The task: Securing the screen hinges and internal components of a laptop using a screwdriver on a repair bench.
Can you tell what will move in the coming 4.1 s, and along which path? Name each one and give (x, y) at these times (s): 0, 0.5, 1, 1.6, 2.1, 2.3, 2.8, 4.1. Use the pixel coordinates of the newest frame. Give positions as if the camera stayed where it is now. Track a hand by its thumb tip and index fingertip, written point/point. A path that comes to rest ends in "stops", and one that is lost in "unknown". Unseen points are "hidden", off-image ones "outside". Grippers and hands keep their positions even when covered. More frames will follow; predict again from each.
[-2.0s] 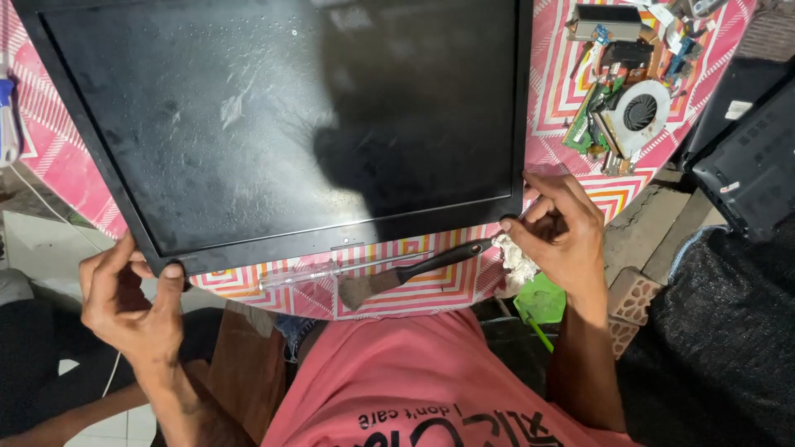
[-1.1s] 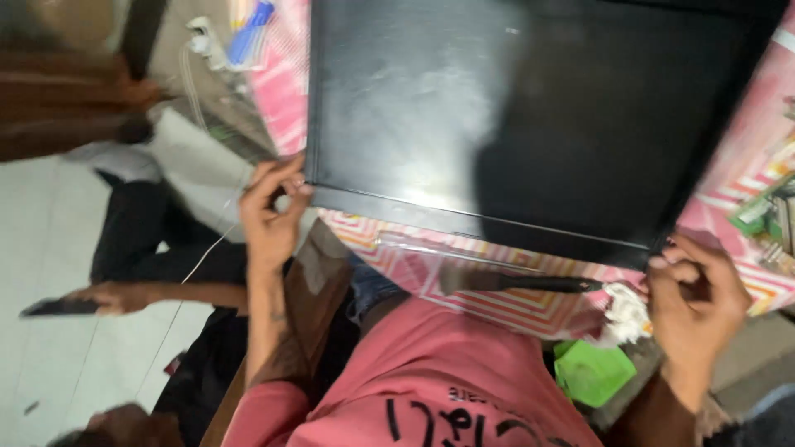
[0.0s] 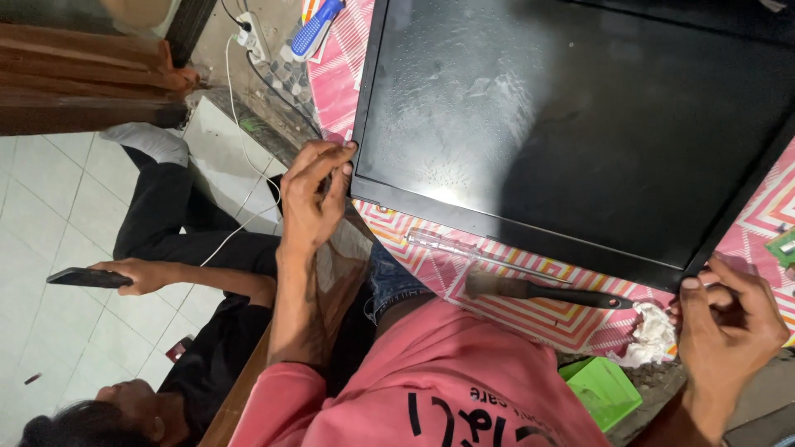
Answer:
left hand: (346, 169)/(352, 149) (367, 200)/(353, 150) (368, 205)/(355, 178) (368, 197)/(350, 167) (474, 238)/(481, 217) (494, 246)/(492, 223) (494, 245)/(496, 222) (469, 21)/outside
right hand: (695, 280)/(715, 261) (703, 282)/(721, 263) (673, 286)/(720, 257) (675, 276)/(729, 252) (667, 277)/(728, 251) (662, 281)/(726, 253) (717, 269)/(761, 253) (749, 70)/outside

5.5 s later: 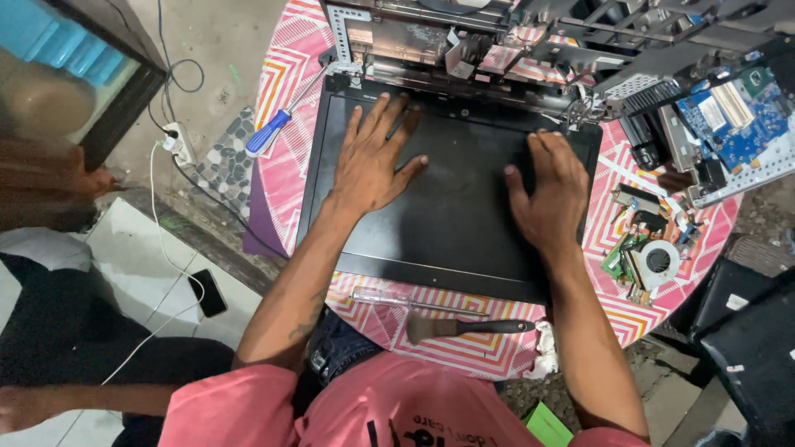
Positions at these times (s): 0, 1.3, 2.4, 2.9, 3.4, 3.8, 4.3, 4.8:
left hand: (428, 159)/(418, 112) (430, 162)/(419, 108) (430, 163)/(425, 118) (432, 164)/(425, 117) (431, 164)/(423, 118) (427, 163)/(421, 116) (320, 124)/(301, 87) (317, 97)/(301, 76)
right hand: (506, 166)/(528, 135) (549, 170)/(586, 142) (558, 171)/(582, 146) (548, 174)/(580, 145) (545, 173)/(578, 145) (542, 171)/(577, 141) (545, 161)/(577, 132) (536, 158)/(568, 130)

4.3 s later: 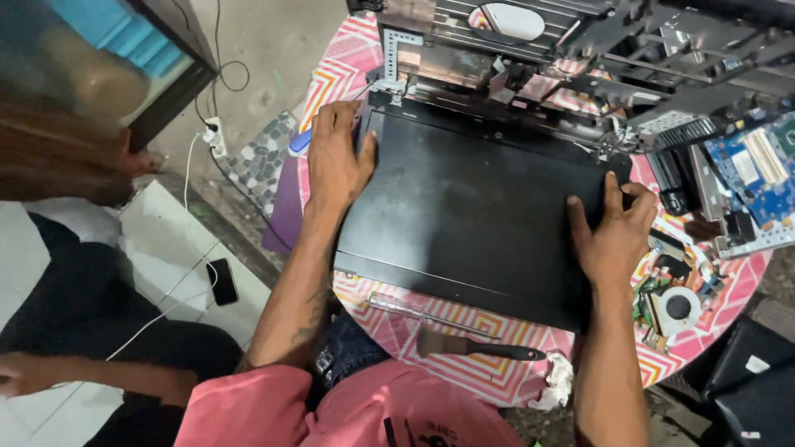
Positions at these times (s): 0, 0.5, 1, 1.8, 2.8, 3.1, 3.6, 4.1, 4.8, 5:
left hand: (370, 137)/(360, 101) (369, 113)/(359, 92) (370, 108)/(361, 88) (371, 107)/(363, 82) (369, 123)/(362, 92) (367, 116)/(361, 92) (363, 110)/(361, 93) (371, 114)/(356, 95) (363, 117)/(355, 97) (364, 115)/(353, 93)

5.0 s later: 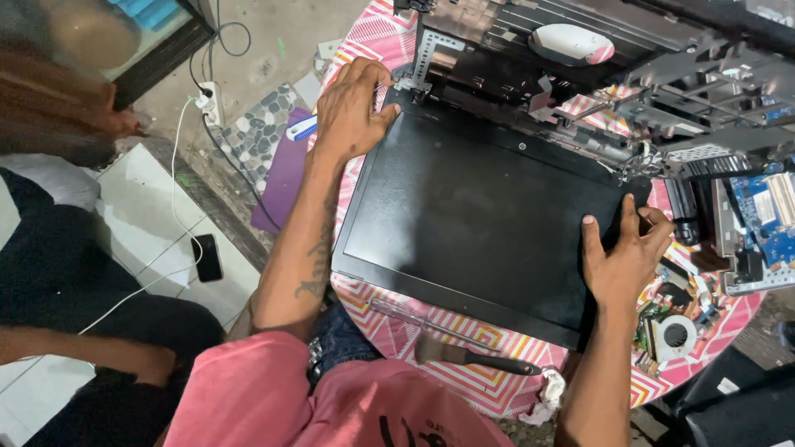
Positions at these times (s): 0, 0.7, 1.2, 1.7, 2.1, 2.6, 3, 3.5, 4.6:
long screwdriver with blue and white handle: (304, 127) (304, 127) (304, 127) (304, 127) (304, 127) (304, 127) (377, 95) (337, 125) (554, 315)
left hand: (391, 109)/(384, 85) (391, 108)/(388, 85) (391, 106)/(386, 84) (388, 106)/(388, 82) (389, 106)/(391, 80) (394, 99)/(394, 84) (370, 101)/(380, 92) (315, 146)/(324, 139) (534, 367)/(538, 355)
right hand: (589, 218)/(626, 200) (588, 220)/(626, 202) (589, 221)/(626, 202) (588, 220)/(624, 202) (589, 220)/(625, 201) (590, 225)/(627, 205) (599, 237)/(632, 220) (595, 295)/(621, 271) (572, 397)/(569, 381)

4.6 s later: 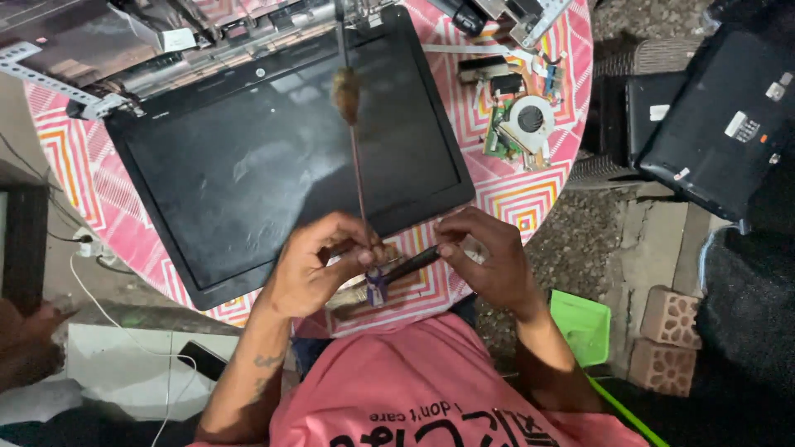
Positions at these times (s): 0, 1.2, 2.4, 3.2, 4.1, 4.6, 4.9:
long screwdriver with blue and white handle: (361, 199) (612, 227) (681, 218) (658, 224) (655, 219) (655, 213) (676, 205)
left hand: (375, 260)/(372, 246) (508, 205)/(519, 204) (466, 134)/(466, 130) (445, 171)/(448, 164) (436, 176)/(439, 168) (433, 180)/(439, 173) (441, 177)/(446, 170)
right hand: (438, 247)/(433, 233) (671, 302)/(689, 268) outside outside outside outside (696, 208)/(701, 181)

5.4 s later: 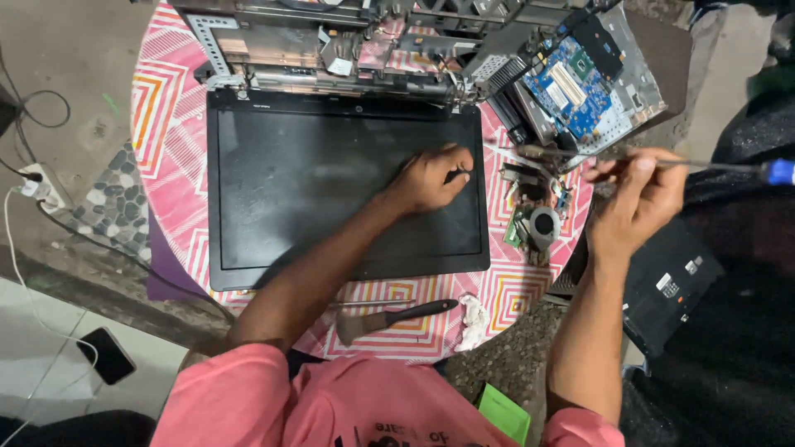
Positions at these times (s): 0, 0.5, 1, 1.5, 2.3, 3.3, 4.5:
long screwdriver with blue and white handle: (677, 163) (618, 68) (608, 58) (607, 37) (606, 37) (601, 39) (606, 22)
left hand: (463, 178)/(464, 168) (460, 171)/(459, 165) (458, 171)/(457, 168) (453, 174)/(455, 167) (452, 174)/(453, 168) (468, 156)/(469, 149) (451, 154)/(455, 126)
right hand: (647, 156)/(635, 155) (567, 75)/(550, 84) (559, 69)/(545, 80) (548, 58)/(542, 71) (537, 55)/(546, 76) (528, 58)/(537, 84) outside

